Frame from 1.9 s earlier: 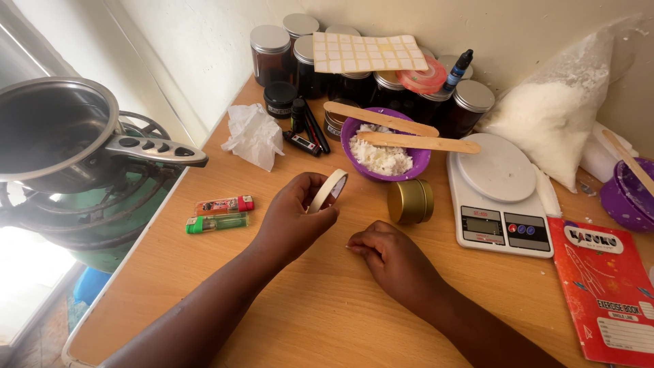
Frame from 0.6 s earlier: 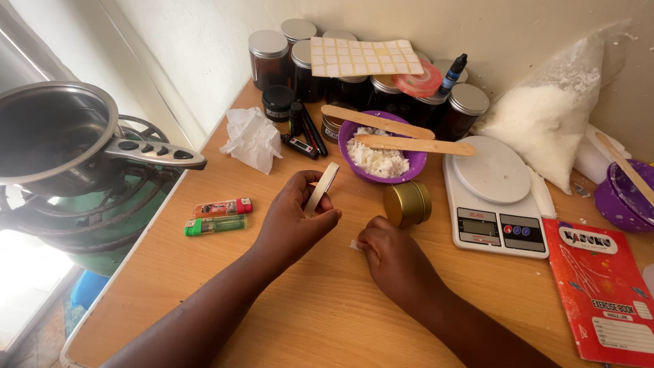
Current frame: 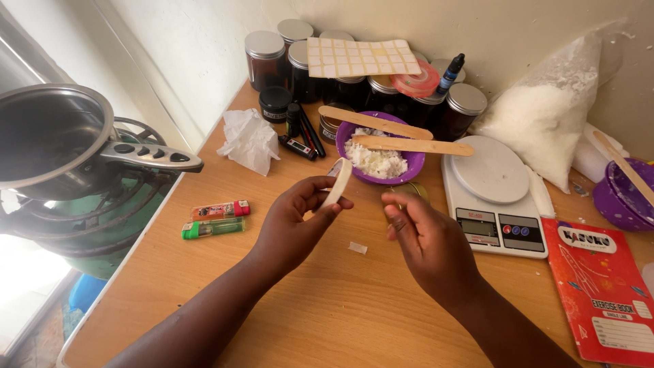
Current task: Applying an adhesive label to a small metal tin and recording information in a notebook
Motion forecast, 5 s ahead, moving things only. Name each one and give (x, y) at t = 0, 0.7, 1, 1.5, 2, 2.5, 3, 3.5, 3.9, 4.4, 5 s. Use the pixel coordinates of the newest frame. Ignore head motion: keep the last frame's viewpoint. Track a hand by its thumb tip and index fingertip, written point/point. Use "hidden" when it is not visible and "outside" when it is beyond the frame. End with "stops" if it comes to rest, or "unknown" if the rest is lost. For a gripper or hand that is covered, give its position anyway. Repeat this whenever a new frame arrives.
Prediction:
roll of white tape: (336, 185) (352, 201) (348, 204) (354, 216) (355, 213) (336, 221) (334, 220) (328, 206) (330, 192) (343, 199) (321, 190)
long strip of white tape: hidden hidden hidden hidden (381, 219) (390, 215) (385, 226) (384, 206) (372, 219) (384, 248) (377, 203)
left hand: (339, 206)/(341, 182) (360, 235)/(368, 219) (358, 234)/(369, 216) (365, 241)/(364, 229) (358, 229)/(367, 218) (350, 221)/(349, 230) (353, 222)/(349, 222) (339, 211)/(342, 210) (346, 216)/(347, 217) (363, 230)/(362, 225) (346, 207)/(343, 203)
right hand: (394, 212)/(380, 206) (376, 225)/(372, 221) (378, 229)/(379, 228) (380, 224)/(382, 224) (391, 224)/(389, 231) (423, 214)/(420, 224) (417, 226)/(420, 240) (440, 204)/(430, 206) (442, 195)/(434, 199) (375, 233)/(378, 224) (409, 217)/(408, 208)

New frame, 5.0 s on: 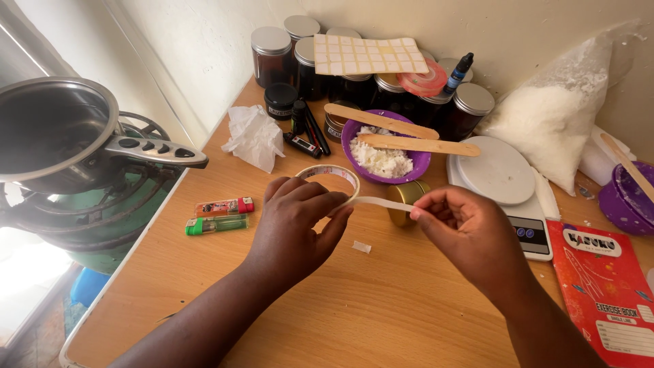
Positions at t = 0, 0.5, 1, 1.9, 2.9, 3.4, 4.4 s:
roll of white tape: (327, 188) (346, 226) (332, 215) (339, 203) (352, 210) (350, 213) (340, 224)
long strip of white tape: (383, 202) (397, 207) (399, 210) (405, 213) (383, 264) (375, 264) (363, 274)
left hand: (352, 205)/(349, 201) (349, 214)/(352, 218) (351, 214)/(356, 215) (350, 217)/(356, 208) (370, 238)/(371, 230) (365, 238)/(363, 228) (356, 244)/(350, 248)
right hand: (415, 216)/(414, 208) (438, 198)/(433, 195) (447, 206)/(440, 204) (459, 200)/(446, 206) (384, 235)/(383, 229) (373, 235)/(377, 235) (363, 244)/(364, 244)

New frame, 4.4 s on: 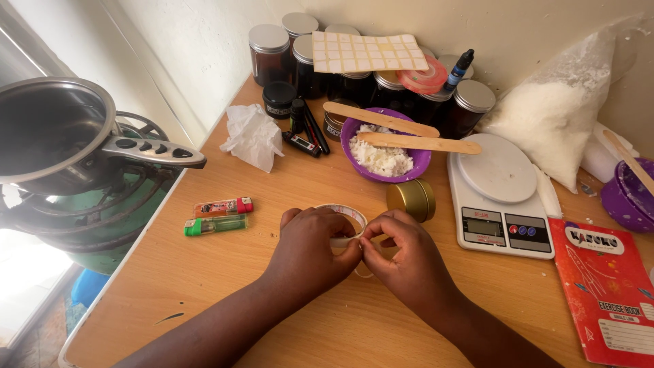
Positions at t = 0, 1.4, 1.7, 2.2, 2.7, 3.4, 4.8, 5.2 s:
roll of white tape: (339, 224) (338, 235) (340, 236) (336, 240) (344, 267) (302, 208) stops
long strip of white tape: (363, 274) (362, 245) (362, 249) (360, 256) (378, 261) (409, 240) (378, 265) (373, 267)
left hand: (356, 244)/(350, 248) (354, 239)/(352, 248) (357, 246)/(350, 254) (351, 246)/(337, 260) (354, 248)/(324, 254) (297, 180)/(306, 195) (360, 240)/(353, 247) (361, 240)/(357, 231)
right hand: (363, 244)/(364, 244) (365, 241)/(364, 236) (365, 247)/(365, 242) (364, 250)/(364, 246) (370, 256)/(367, 252) (419, 220)/(398, 213) (373, 235)/(369, 237) (374, 236)/(370, 237)

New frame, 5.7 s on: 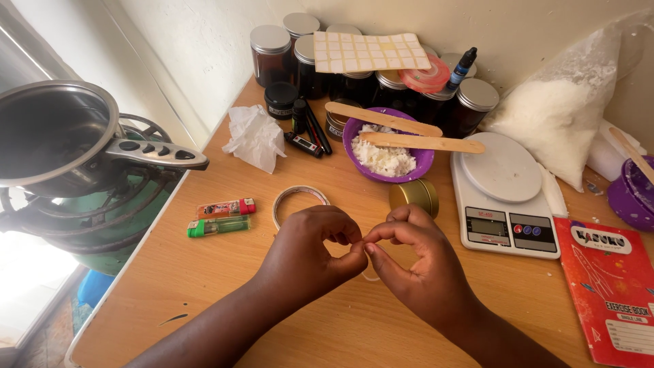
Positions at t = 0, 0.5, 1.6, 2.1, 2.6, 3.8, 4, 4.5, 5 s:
long strip of white tape: (370, 276) (365, 274) (368, 264) (369, 273) (374, 272) hidden hidden (389, 276) (390, 266)
left hand: (362, 246)/(356, 249) (357, 248)/(359, 258) (359, 236)/(356, 243) (362, 244)/(358, 244) (370, 241)/(364, 227) (369, 248)/(359, 255) (363, 249)/(362, 259) (368, 242)/(368, 239) (369, 237)/(366, 237)
right hand: (369, 246)/(365, 242) (373, 249)/(370, 244) (371, 244)/(367, 232) (369, 248)/(366, 241) (378, 241)/(372, 240) (374, 243)/(374, 241) (375, 245)/(375, 244) (381, 243)/(375, 241) (384, 238)/(372, 232)

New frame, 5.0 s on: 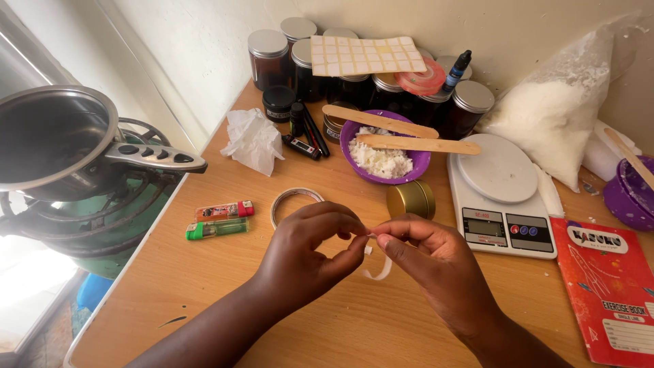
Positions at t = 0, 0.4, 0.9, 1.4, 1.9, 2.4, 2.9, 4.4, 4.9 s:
long strip of white tape: (386, 266) (384, 254) (373, 270) (371, 282) (367, 276) (360, 265) (373, 257) (383, 255) (388, 182)
small crumpled scrap of tape: hidden hidden hidden hidden hidden (355, 251) (359, 225) (353, 222) (371, 238)
left hand: (366, 237)/(363, 238) (358, 236)/(356, 238) (374, 252)/(369, 244) (365, 253)/(362, 254) (366, 254)/(359, 262) (356, 246)/(362, 252) (356, 224)/(356, 229) (355, 227)/(353, 240) (361, 245)/(369, 243)
right hand: (381, 238)/(368, 232) (391, 233)/(379, 224) (383, 249)/(385, 250) (373, 257)/(376, 254) (371, 252)/(374, 252) (366, 249)/(369, 248) (373, 231)/(369, 230) (388, 232)/(386, 229) (387, 232)/(399, 175)

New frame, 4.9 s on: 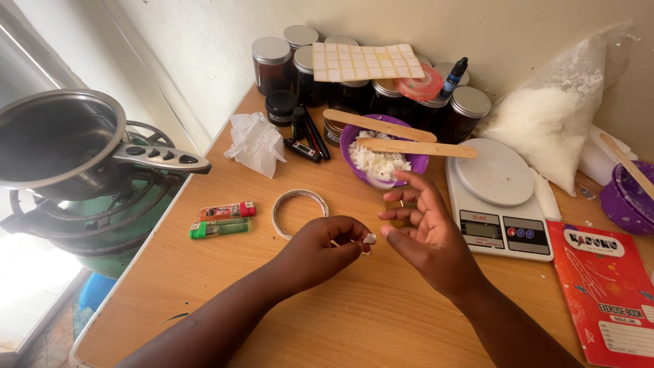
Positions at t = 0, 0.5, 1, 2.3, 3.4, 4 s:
long strip of white tape: (386, 184) (404, 180) hidden (357, 217) (350, 218) (362, 212)
small crumpled scrap of tape: (370, 238) (366, 222) (368, 246) (358, 245) stops
left hand: (359, 245)/(368, 244) (355, 243)/(365, 229) (359, 250)/(368, 250) (335, 200)/(340, 186) (340, 210)/(330, 194) (340, 212)/(341, 200)
right hand: (385, 232)/(396, 177) (384, 226)/(419, 162) (371, 243)/(397, 172) (364, 246)/(369, 197) (443, 185)/(430, 195) (359, 242)/(382, 216)

